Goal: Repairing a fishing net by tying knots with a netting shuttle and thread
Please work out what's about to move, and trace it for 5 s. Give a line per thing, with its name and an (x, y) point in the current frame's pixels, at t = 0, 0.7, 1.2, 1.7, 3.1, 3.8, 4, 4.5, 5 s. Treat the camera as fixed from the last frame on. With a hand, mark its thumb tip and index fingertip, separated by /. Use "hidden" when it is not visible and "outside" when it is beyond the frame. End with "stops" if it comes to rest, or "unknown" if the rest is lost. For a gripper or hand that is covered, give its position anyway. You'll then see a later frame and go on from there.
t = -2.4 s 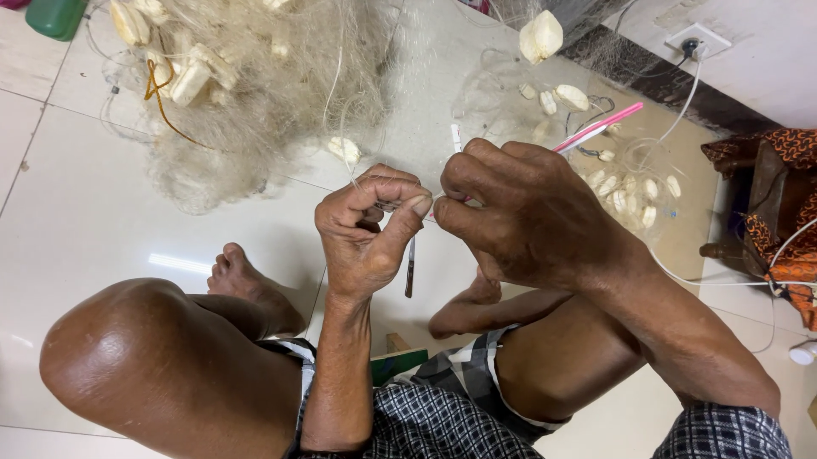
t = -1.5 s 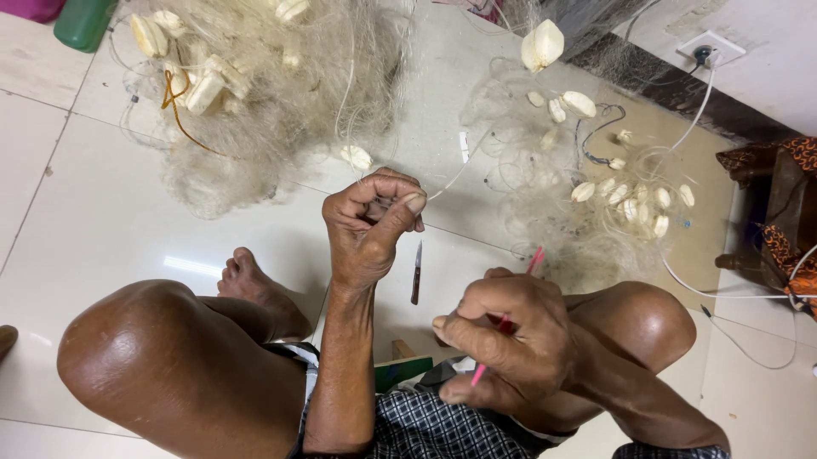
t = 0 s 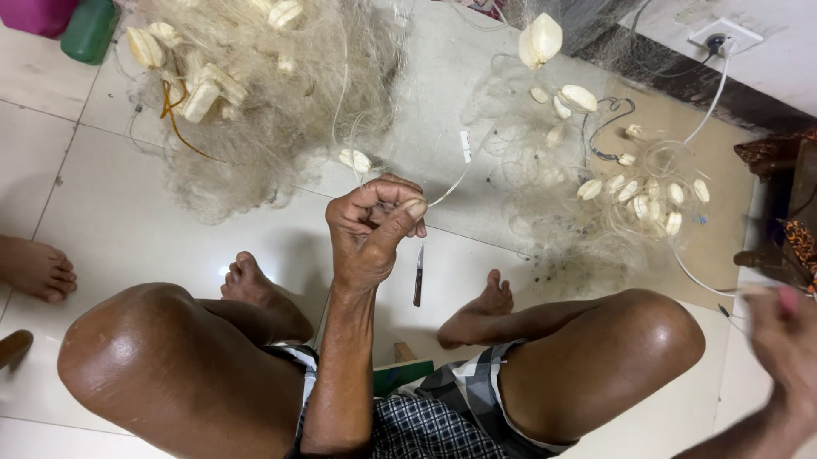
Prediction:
pink netting shuttle: (788, 301) (524, 217) (518, 240) (535, 274) (498, 271) (503, 271) (516, 269) (509, 270) (505, 269)
fishing net with white edge cord: (426, 207) (447, 213) (443, 210) (451, 212) (443, 213) (441, 215) stops
left hand: (420, 206)/(418, 206) (439, 213)/(439, 213) (434, 209)/(436, 209) (445, 212)/(445, 212) (440, 221)/(440, 209) (439, 218)/(437, 214) (434, 221)/(430, 219) (432, 215)/(421, 215) (427, 211)/(417, 204)
right hand: (754, 292)/(750, 307) (475, 227)/(484, 161) (468, 235)/(468, 238) (510, 271)/(492, 280) (483, 252)/(483, 268) (492, 250)/(492, 267) (507, 249)/(509, 265) (499, 248)/(501, 263) (495, 246)/(497, 262)

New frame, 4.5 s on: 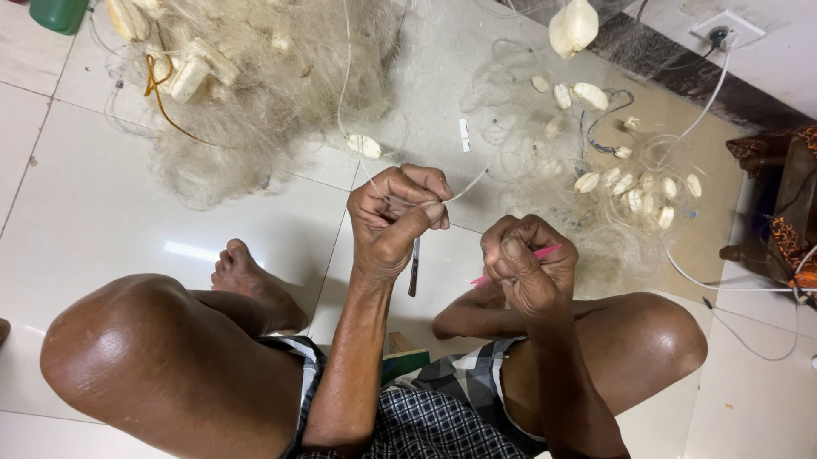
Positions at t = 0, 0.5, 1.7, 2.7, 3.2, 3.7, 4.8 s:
pink netting shuttle: (517, 265) (514, 264) (512, 260) (506, 262) (532, 247) (604, 139) (548, 172)
fishing net with white edge cord: (442, 203) (445, 205) (460, 196) (456, 197) (452, 198) (449, 210) (444, 235)
left hand: (440, 208)/(429, 206) (436, 203)/(426, 195) (457, 194)/(454, 174) (449, 197)/(448, 190) (446, 198)/(443, 195) (440, 209)/(435, 209) (433, 226)/(430, 226)
right hand: (508, 242)/(509, 258) (505, 241)/(505, 257) (507, 236)/(506, 251) (496, 237)/(497, 251) (547, 211)/(522, 213) (619, 148)/(586, 135) (472, 202)/(476, 191)

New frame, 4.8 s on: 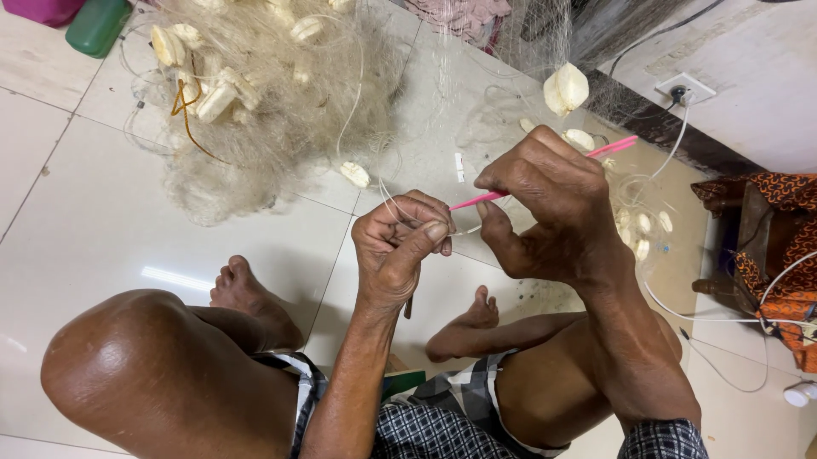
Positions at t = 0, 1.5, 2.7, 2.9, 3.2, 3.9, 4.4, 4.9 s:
pink netting shuttle: (544, 173) (480, 202) (536, 199) (532, 196) (531, 193) (529, 188) stops
fishing net with white edge cord: (451, 235) (440, 232) (426, 214) (423, 213) (425, 216) (432, 217) (421, 214) (421, 218)
left hand: (441, 227)/(439, 227) (446, 239)/(445, 226) (418, 211)/(414, 211) (412, 210)/(411, 210) (416, 211)/(412, 212) (423, 216)/(419, 215) (412, 210)/(409, 210) (415, 214)/(410, 214)
right hand: (482, 196)/(484, 191) (450, 233)/(424, 213) (490, 215)/(471, 227) (489, 210)/(471, 216) (489, 203)/(470, 207) (487, 205)/(467, 212) (635, 202)/(627, 183) (679, 151)/(636, 138)

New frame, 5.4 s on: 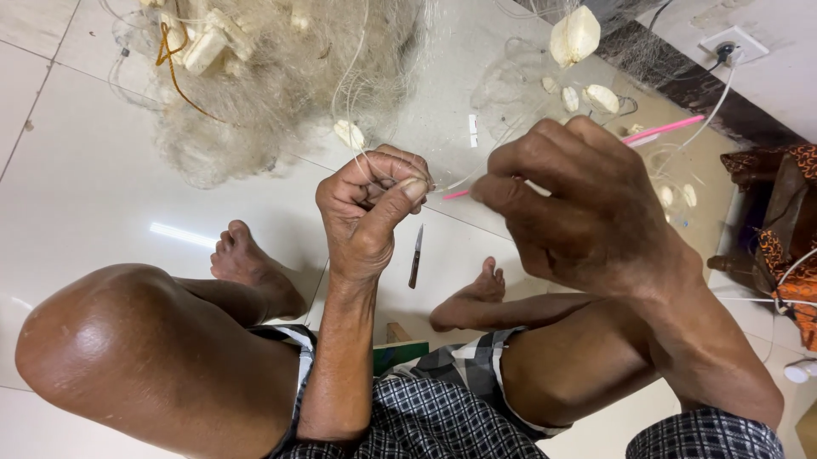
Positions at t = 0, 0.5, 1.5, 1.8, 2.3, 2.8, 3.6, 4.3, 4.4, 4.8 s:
pink netting shuttle: (572, 157) (540, 188) (556, 178) (545, 180) (557, 172) (570, 173) (496, 198) (576, 162) (573, 162) (524, 187)
left hand: (418, 185)/(414, 185) (422, 184)/(416, 184) (421, 187)/(418, 184) (419, 181)/(416, 182) (422, 183)/(419, 184) (428, 187)/(422, 186) stops
right hand: (518, 187)/(483, 195) (511, 206)/(470, 205) (522, 197)/(484, 192) (521, 201)/(472, 191) (523, 180)/(477, 178) (528, 183)/(492, 182) (461, 195)/(452, 174) (517, 158)/(527, 160) (514, 165)/(517, 167) (484, 166)/(490, 163)

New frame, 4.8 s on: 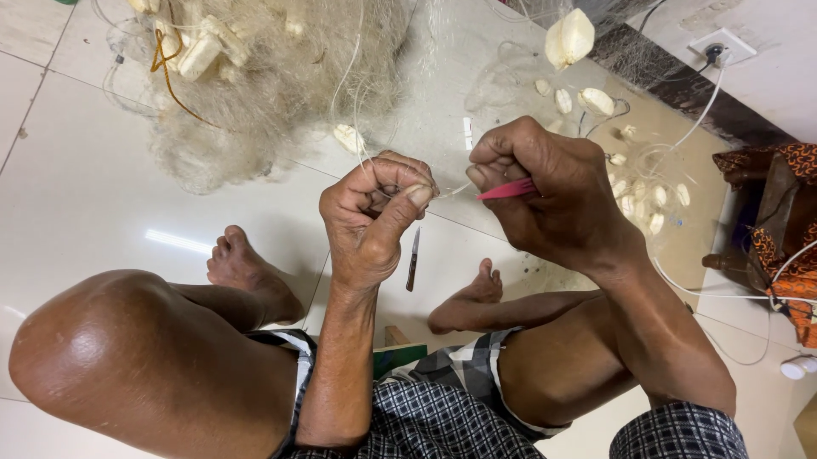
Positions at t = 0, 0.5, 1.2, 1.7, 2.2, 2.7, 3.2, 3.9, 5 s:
pink netting shuttle: (517, 189) (554, 157) (566, 182) (560, 161) (566, 153) (565, 161) (567, 153) (508, 201) (507, 269)
right hand: (477, 169)/(483, 165) (476, 169)/(504, 124) (505, 198)/(493, 204) (498, 162)/(484, 186) (498, 171)/(484, 184) (495, 166)/(477, 189) (493, 167)/(481, 191) (468, 231)/(474, 244) (487, 295)/(477, 293)

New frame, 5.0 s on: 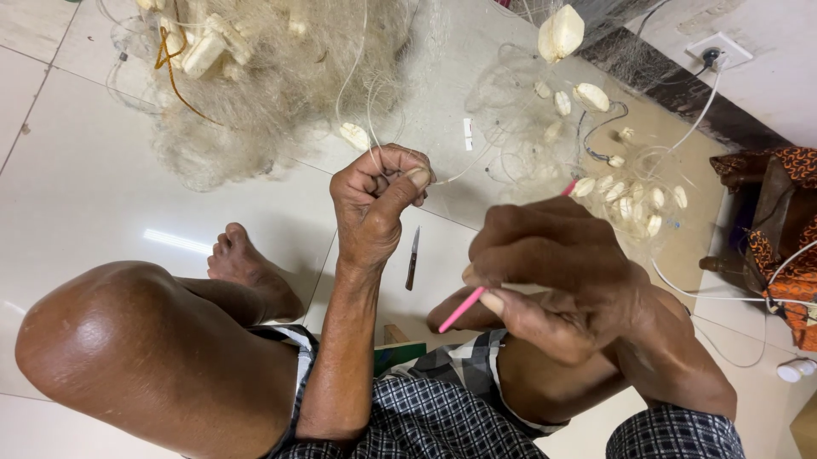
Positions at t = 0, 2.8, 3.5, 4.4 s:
pink netting shuttle: (508, 259) (772, 342) hidden (652, 276)
fishing net with white edge cord: (433, 182) (427, 187) (482, 192) (478, 183)
left hand: (424, 173)/(422, 173) (419, 180)/(416, 182) (478, 186)/(476, 186) (469, 179)/(468, 182)
right hand: (489, 285)/(478, 283) (788, 284)/(769, 286) (636, 298)/(643, 304) (658, 265)/(658, 280)

